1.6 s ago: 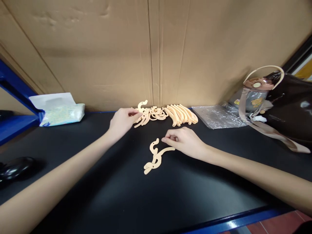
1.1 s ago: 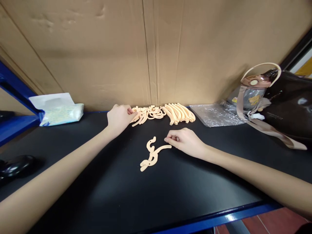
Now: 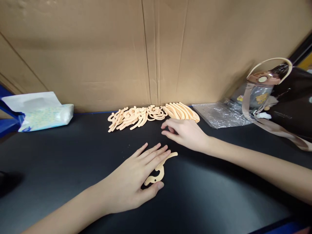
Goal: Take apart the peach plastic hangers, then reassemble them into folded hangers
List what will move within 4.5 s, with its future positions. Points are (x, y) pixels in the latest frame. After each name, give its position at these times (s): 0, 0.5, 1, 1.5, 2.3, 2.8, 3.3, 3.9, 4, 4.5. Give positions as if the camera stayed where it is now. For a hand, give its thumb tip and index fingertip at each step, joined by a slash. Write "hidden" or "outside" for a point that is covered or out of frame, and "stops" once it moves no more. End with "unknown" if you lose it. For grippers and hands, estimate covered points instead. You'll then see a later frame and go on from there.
peach hanger end piece with curved notch: (154, 161) (154, 162) (156, 159) (158, 159) (170, 172) stops
peach hanger end piece with curved notch: (160, 168) (159, 168) (160, 166) (159, 164) (171, 183) stops
peach hanger hook: hidden hidden hidden hidden (169, 154) (168, 157) (170, 160) (170, 161) (170, 161) (173, 165)
left hand: (162, 184)/(174, 154) (167, 185)/(153, 164) (163, 178)/(150, 170) (160, 173)/(151, 171) (150, 154)/(162, 143) (151, 151)/(160, 146) (153, 155)/(160, 152) (153, 156)/(160, 153) (153, 156)/(160, 153) (157, 165)/(162, 162)
right hand: (164, 132)/(164, 129) (152, 113)/(155, 115) (152, 112)/(155, 113) (154, 105)/(156, 109) (177, 155)/(175, 155) (178, 156)/(175, 154) (177, 109)/(179, 108) (174, 110)/(176, 105) (174, 110)/(176, 104) (174, 130)/(173, 122)

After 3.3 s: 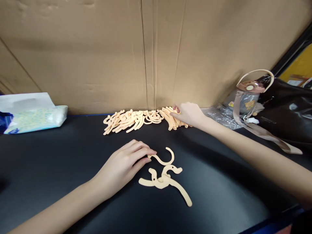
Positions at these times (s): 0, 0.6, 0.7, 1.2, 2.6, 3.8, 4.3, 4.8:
peach hanger hook: (165, 163) (165, 164) (165, 164) (168, 168) (169, 178) stops
peach grooved hanger arm: hidden hidden hidden (164, 132) (158, 148) (157, 150) (159, 151) (164, 153)
peach grooved hanger arm: hidden hidden hidden (164, 128) (158, 141) (172, 136) (172, 132) (163, 141)
left hand: (149, 158)/(156, 155) (149, 159)/(156, 156) (149, 159)/(156, 156) (152, 168)/(157, 166) (138, 145)/(146, 144) (153, 158)/(155, 146) (143, 157)/(145, 154) (147, 154)/(140, 157)
right hand: (173, 113)/(175, 112) (170, 114)/(172, 109) (170, 114)/(172, 108) (169, 134)/(168, 125) (173, 142)/(174, 143) (172, 134)/(165, 142) (174, 135)/(174, 134) (167, 142)/(165, 143)

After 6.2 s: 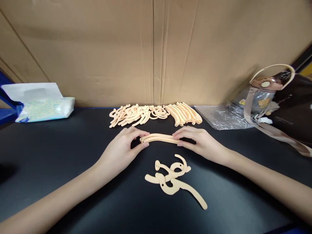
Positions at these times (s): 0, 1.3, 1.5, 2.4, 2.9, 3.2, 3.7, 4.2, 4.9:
peach hanger hook: (176, 174) (176, 174) (176, 174) (183, 136) (189, 155) (190, 166) (196, 164) (180, 160) (176, 150)
peach grooved hanger arm: (161, 139) (163, 138) (161, 138) (163, 139) (160, 152) (160, 154) (159, 144) (150, 154) (149, 147)
left hand: (150, 142)/(150, 137) (149, 152)/(158, 142) (156, 167)/(164, 166) (145, 141)/(143, 143) (142, 139)/(141, 142) (142, 138)/(142, 143) (150, 134)/(149, 136) (141, 126)/(147, 124) (155, 142)/(153, 158)
right hand: (177, 144)/(172, 142) (178, 158)/(173, 151) (175, 175)/(172, 164) (184, 137)/(188, 145) (175, 162)/(186, 162) (174, 171)/(186, 172) (183, 155)/(189, 162) (179, 158)/(178, 161) (185, 151)/(176, 155)

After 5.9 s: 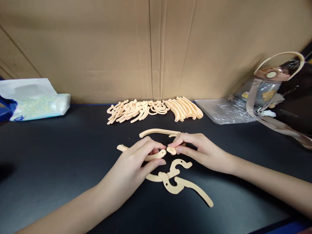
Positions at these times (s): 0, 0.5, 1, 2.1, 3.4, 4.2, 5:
peach hanger hook: (173, 150) (172, 153) (171, 150) (171, 153) (170, 150) (170, 151) (169, 156)
right hand: (174, 149)/(170, 152) (173, 154)/(169, 156) (171, 150)/(169, 154) (172, 152)/(172, 154) (173, 150)/(173, 153) (172, 151)/(171, 153) (171, 155)/(172, 159)

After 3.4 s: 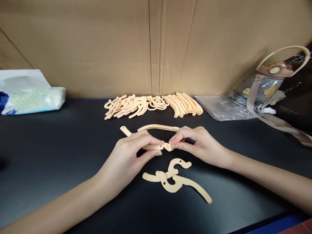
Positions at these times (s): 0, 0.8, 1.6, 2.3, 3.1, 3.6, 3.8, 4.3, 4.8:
peach hanger hook: (169, 146) (168, 146) (167, 151) (136, 108) (154, 120) (153, 122) (155, 123) stops
peach grooved hanger arm: (147, 147) (147, 149) (151, 150) (130, 129) (135, 146) (129, 161) (130, 162) (134, 163) (134, 159)
peach grooved hanger arm: (158, 127) (158, 127) (158, 127) (160, 128) (165, 146) (168, 144) (168, 146) (168, 148) (166, 149)
left hand: (159, 149)/(163, 147) (159, 149)/(166, 144) (161, 151)/(167, 151) (144, 128)/(136, 127) (157, 142)/(154, 138) (153, 136)/(157, 139) (154, 137)/(160, 138) (158, 144)/(163, 145) (157, 142)/(158, 147)
right hand: (171, 146)/(171, 149) (170, 147)/(170, 149) (169, 150)/(170, 155) (177, 128)/(176, 131) (172, 144)/(171, 143) (172, 145)/(169, 145) (172, 148)/(168, 146) (173, 151)/(169, 146) (170, 150)/(168, 150)

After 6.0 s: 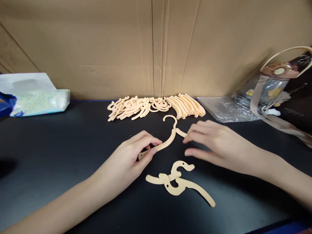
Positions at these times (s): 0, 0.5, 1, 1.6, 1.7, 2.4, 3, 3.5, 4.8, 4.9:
peach hanger end piece with curved notch: (174, 171) (175, 155) (176, 152) (181, 152) (183, 153) (169, 171) (133, 137) (132, 153) hidden hidden
peach hanger end piece with curved notch: (182, 184) (179, 177) (180, 181) (180, 190) stops
peach grooved hanger arm: (184, 135) (184, 135) (184, 135) (184, 135) (184, 135) (184, 135) (218, 136) (210, 136) (207, 133) (207, 133)
left hand: (156, 148)/(163, 148) (164, 161)/(169, 149) (166, 174)/(179, 161) (165, 174)/(174, 154) (165, 179)/(176, 154) (170, 174)/(157, 186) (133, 137)/(125, 150) (146, 156)/(129, 160) (141, 158)/(146, 145) (140, 159)/(146, 147)
right hand: (187, 152)/(188, 147) (189, 147)/(189, 148) (188, 144)/(190, 143) (192, 143)/(191, 142) (195, 142)/(190, 141) (194, 181)/(177, 169) (180, 145)/(173, 148) (169, 146)/(168, 147) (171, 150)/(170, 151) (171, 151)/(170, 151)

